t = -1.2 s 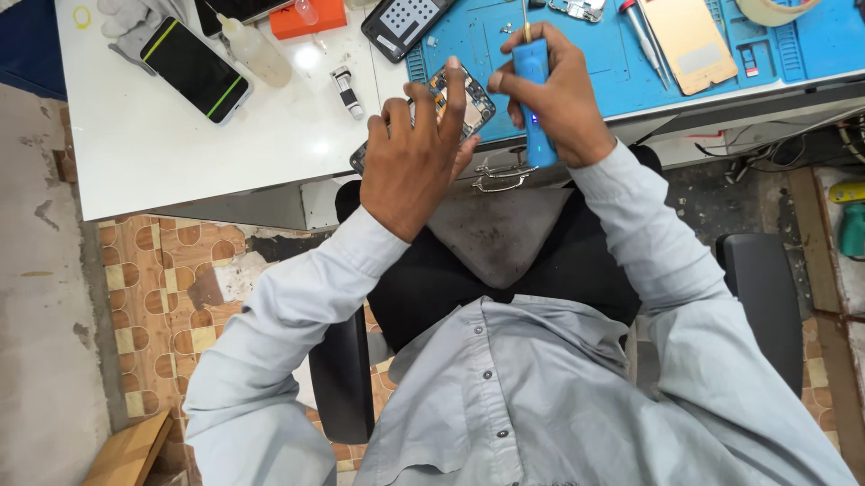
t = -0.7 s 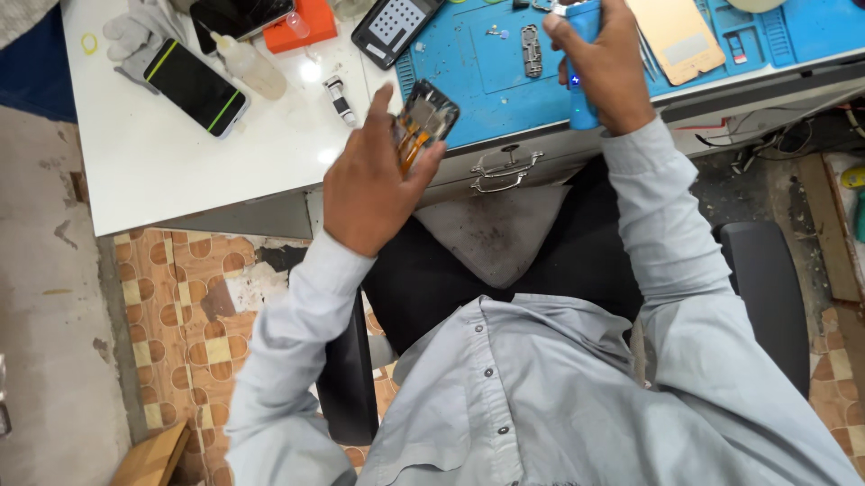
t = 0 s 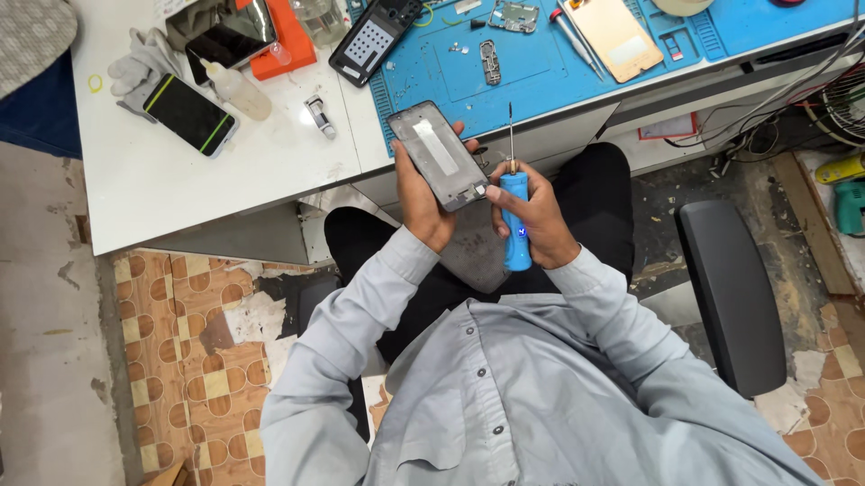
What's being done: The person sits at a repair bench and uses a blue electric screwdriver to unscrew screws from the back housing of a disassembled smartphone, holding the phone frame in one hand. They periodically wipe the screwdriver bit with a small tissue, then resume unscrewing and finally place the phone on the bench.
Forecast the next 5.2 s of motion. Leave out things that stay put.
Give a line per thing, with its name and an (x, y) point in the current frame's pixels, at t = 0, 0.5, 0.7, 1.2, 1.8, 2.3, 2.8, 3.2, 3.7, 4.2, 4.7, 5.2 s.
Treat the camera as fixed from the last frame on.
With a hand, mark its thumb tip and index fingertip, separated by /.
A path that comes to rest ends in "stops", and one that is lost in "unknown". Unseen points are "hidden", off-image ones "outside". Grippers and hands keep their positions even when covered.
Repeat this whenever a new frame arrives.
disassembled smartphone frame: (438, 154) (466, 122) stops
blue electric screwdriver: (515, 216) (527, 180) (526, 179) (533, 236) (485, 331) (506, 322) (519, 333) (515, 331) (495, 338) (491, 275) (478, 256) (480, 259)
black smartphone with silver edge: (227, 35) (227, 35) (227, 35) (227, 35) (227, 35) (227, 35) (227, 35) (227, 35) (227, 35) (227, 35) (231, 15) outside
left hand: (392, 142)/(440, 116) (451, 152)/(478, 152) (462, 159)/(481, 164) (466, 197)/(474, 173) (393, 295)/(432, 293) (364, 266)/(405, 234) (428, 283)/(447, 260) (435, 261)/(429, 231) (427, 271)/(439, 274) (157, 44)/(167, 40) (233, 55)/outside (200, 31)/outside
right hand: (490, 192)/(494, 180) (499, 158)/(512, 142) (497, 158)/(508, 143) (505, 231)/(505, 217) (461, 361)/(449, 339) (479, 330)/(477, 312) (494, 341)/(491, 320) (487, 331)/(482, 314) (462, 341)/(458, 324) (446, 253)/(448, 253) (434, 236)/(438, 242) (439, 241)/(443, 248)

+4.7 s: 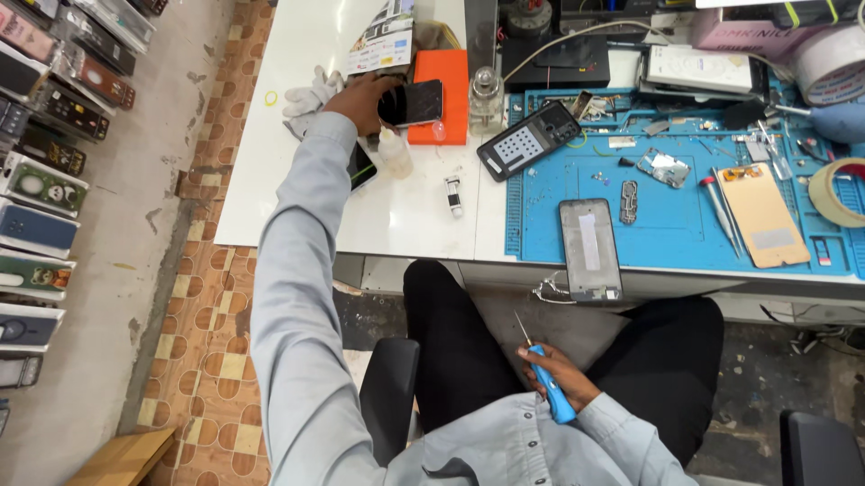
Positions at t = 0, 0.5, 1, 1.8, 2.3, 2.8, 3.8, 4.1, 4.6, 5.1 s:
blue electric screwdriver: (549, 381) (547, 380) (543, 382) (545, 385) (544, 384) (550, 385) (562, 398) (561, 406) (681, 292) hidden
black smartphone with silver edge: (411, 103) (370, 67) (367, 146) (480, 190) (505, 188) (560, 99) (564, 65) (573, 62) (543, 78) (543, 78)
left hand: (397, 131)/(419, 64) (380, 106)/(354, 31) (356, 167)/(336, 116) (465, 190)/(482, 174) (481, 198)/(499, 157) (584, 129)/(545, 86) (616, 94)/(565, 54) (621, 92)/(585, 39) (597, 251)/(591, 251) (587, 337)/(580, 329)
right hand: (511, 344)/(511, 348) (512, 347)/(511, 352) (509, 347)/(516, 355) (510, 350)/(511, 356) (511, 348)/(509, 354) (516, 347)/(514, 352) (530, 360)/(525, 362) (520, 382)/(515, 362) (667, 283)/(696, 260) (685, 219)/(715, 193)

